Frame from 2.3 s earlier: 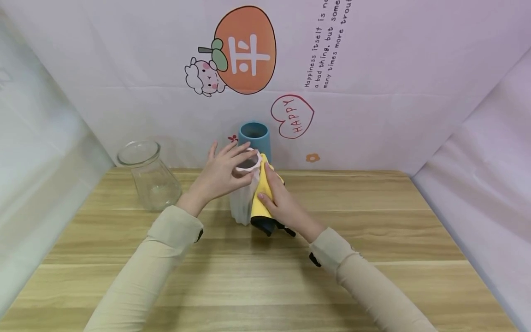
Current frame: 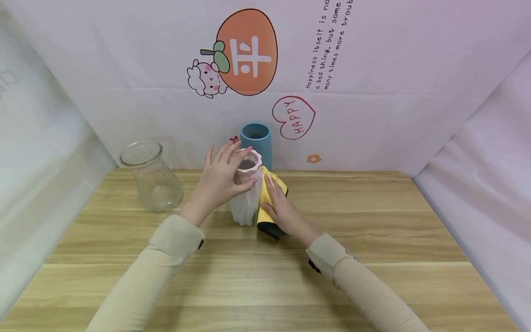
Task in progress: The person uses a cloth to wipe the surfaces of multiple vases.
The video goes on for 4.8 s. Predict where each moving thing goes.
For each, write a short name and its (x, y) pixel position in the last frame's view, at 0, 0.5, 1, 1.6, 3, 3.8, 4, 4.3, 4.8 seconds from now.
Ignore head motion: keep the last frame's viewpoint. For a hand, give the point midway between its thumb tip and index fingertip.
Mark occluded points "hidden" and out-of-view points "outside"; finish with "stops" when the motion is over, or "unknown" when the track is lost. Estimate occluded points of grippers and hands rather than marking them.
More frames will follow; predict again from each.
white ribbed vase: (246, 192) (247, 192) (247, 193) (247, 191) (236, 184) (225, 177) (224, 176) (224, 174) (219, 171)
yellow cloth with black trim: (270, 203) (274, 206) (277, 206) (281, 201) (313, 190) (329, 186) (333, 185) (342, 185) (356, 190)
left hand: (258, 165) (260, 164) (259, 165) (256, 161) (242, 153) (232, 148) (231, 146) (229, 144) (225, 140)
right hand: (268, 189) (269, 193) (274, 192) (282, 188) (315, 177) (331, 175) (334, 174) (340, 174) (350, 180)

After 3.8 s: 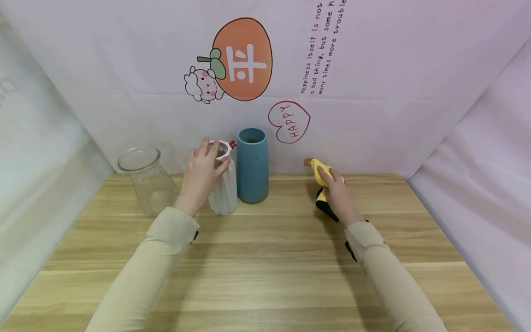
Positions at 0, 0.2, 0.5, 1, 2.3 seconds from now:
white ribbed vase: (222, 181) (222, 179) (221, 178) (216, 174) (211, 172)
yellow cloth with black trim: (324, 188) (329, 188) (337, 187) (351, 192) (349, 198)
left hand: (228, 151) (227, 150) (226, 148) (222, 144) (217, 142)
right hand: (327, 177) (330, 177) (335, 176) (345, 182) (334, 189)

